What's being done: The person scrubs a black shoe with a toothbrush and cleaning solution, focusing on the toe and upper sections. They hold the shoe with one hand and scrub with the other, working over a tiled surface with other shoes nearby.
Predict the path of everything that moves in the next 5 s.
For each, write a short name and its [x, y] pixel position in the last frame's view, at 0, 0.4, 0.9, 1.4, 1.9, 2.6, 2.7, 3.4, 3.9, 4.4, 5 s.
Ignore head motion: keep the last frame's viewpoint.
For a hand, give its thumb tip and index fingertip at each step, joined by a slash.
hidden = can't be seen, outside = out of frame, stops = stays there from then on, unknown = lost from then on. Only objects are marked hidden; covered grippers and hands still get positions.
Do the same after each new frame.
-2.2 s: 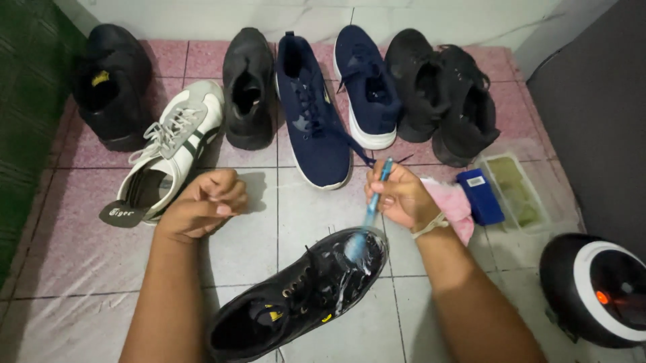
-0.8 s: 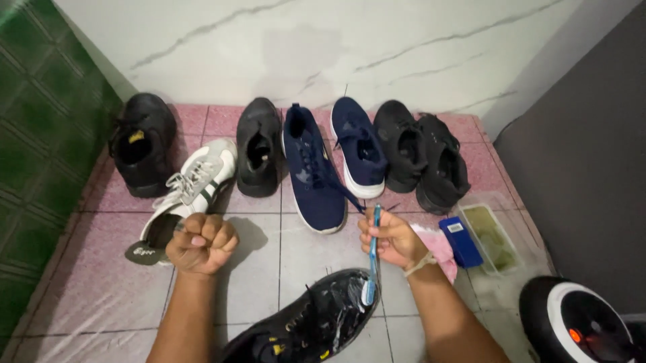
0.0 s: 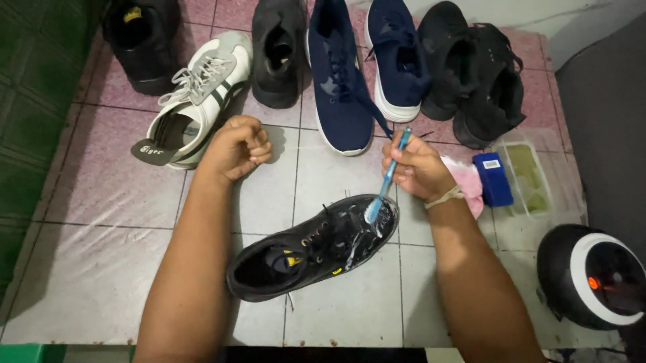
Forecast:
blue toothbrush: [389, 175] [385, 176] [388, 187] [389, 187] [389, 191] [386, 176] [387, 187] [383, 176] [381, 175] [382, 179] [384, 183]
left hand: [259, 146]/[236, 138] [263, 141]/[238, 136] [266, 117]/[251, 126] [265, 115]/[256, 124] [267, 117]/[256, 126] [270, 118]/[261, 125] [270, 118]/[262, 125] stops
right hand: [391, 153]/[392, 147] [387, 156]/[389, 150] [386, 165]/[389, 158] [382, 168]/[383, 157] [382, 172]/[381, 159] [384, 159]/[382, 148] [382, 167]/[379, 153] [383, 158]/[380, 149] [382, 156]/[380, 148] [382, 159]/[383, 150] [382, 162]/[384, 158]

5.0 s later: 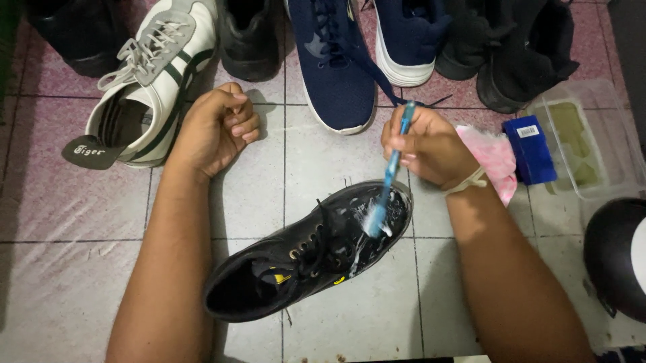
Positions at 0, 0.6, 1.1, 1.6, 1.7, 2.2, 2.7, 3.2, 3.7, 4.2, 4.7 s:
blue toothbrush: [392, 168] [393, 161] [411, 162] [416, 164] [413, 167] [419, 153] [417, 161] [403, 180] [396, 188] [401, 179] [391, 163]
right hand: [388, 142]/[390, 136] [393, 135]/[397, 129] [406, 138]/[413, 124] [412, 138]/[421, 123] [407, 144]/[417, 129] [420, 131]/[436, 118] [419, 141]/[437, 128] [403, 163]/[418, 149] [398, 173]/[410, 157] [402, 164]/[413, 151] [389, 139]/[398, 130]

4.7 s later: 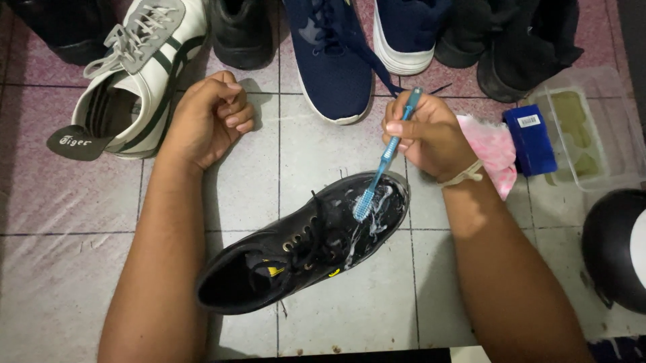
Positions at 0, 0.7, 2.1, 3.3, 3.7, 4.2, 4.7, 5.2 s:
blue toothbrush: [389, 154] [378, 140] [386, 142] [394, 144] [392, 147] [392, 150] [391, 147] [393, 154]
right hand: [387, 129]/[396, 119] [383, 114]/[392, 110] [389, 117]/[399, 109] [391, 119]/[402, 109] [397, 123]/[410, 115] [396, 128]/[408, 118] [397, 123]/[411, 115] [400, 130]/[413, 120]

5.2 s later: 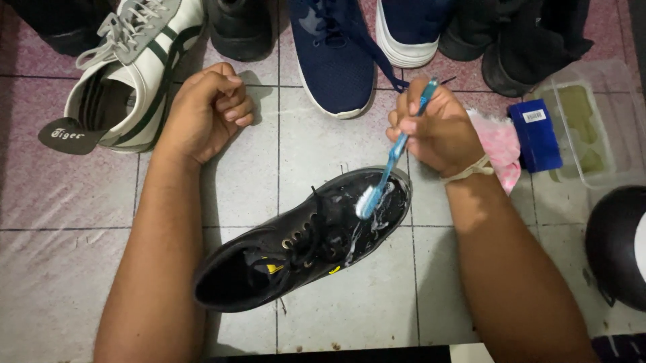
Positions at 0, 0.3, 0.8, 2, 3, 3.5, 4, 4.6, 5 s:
blue toothbrush: [397, 149] [396, 153] [391, 148] [388, 142] [387, 137] [386, 139] [382, 137] [396, 163] [379, 136]
right hand: [404, 124]/[418, 114] [398, 129]/[413, 119] [396, 124]/[405, 115] [394, 117]/[404, 111] [394, 113]/[403, 108] [391, 116]/[401, 111] [389, 112]/[399, 108] [392, 139]/[395, 130] [389, 111]/[396, 111]

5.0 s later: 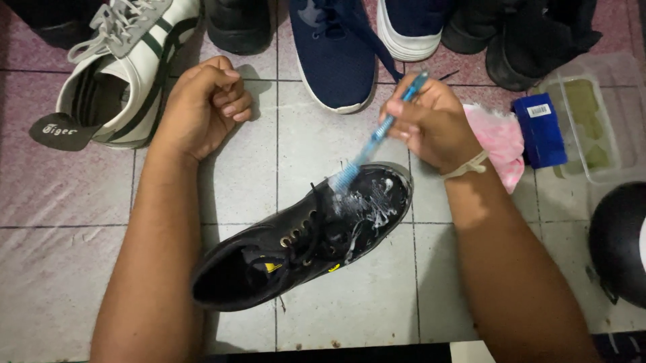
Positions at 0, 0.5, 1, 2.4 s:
blue toothbrush: [381, 131] [383, 135] [389, 132] [395, 129]
right hand: [390, 106]/[398, 105] [390, 109]/[395, 107] [392, 102]/[401, 102] [400, 93]/[404, 91]

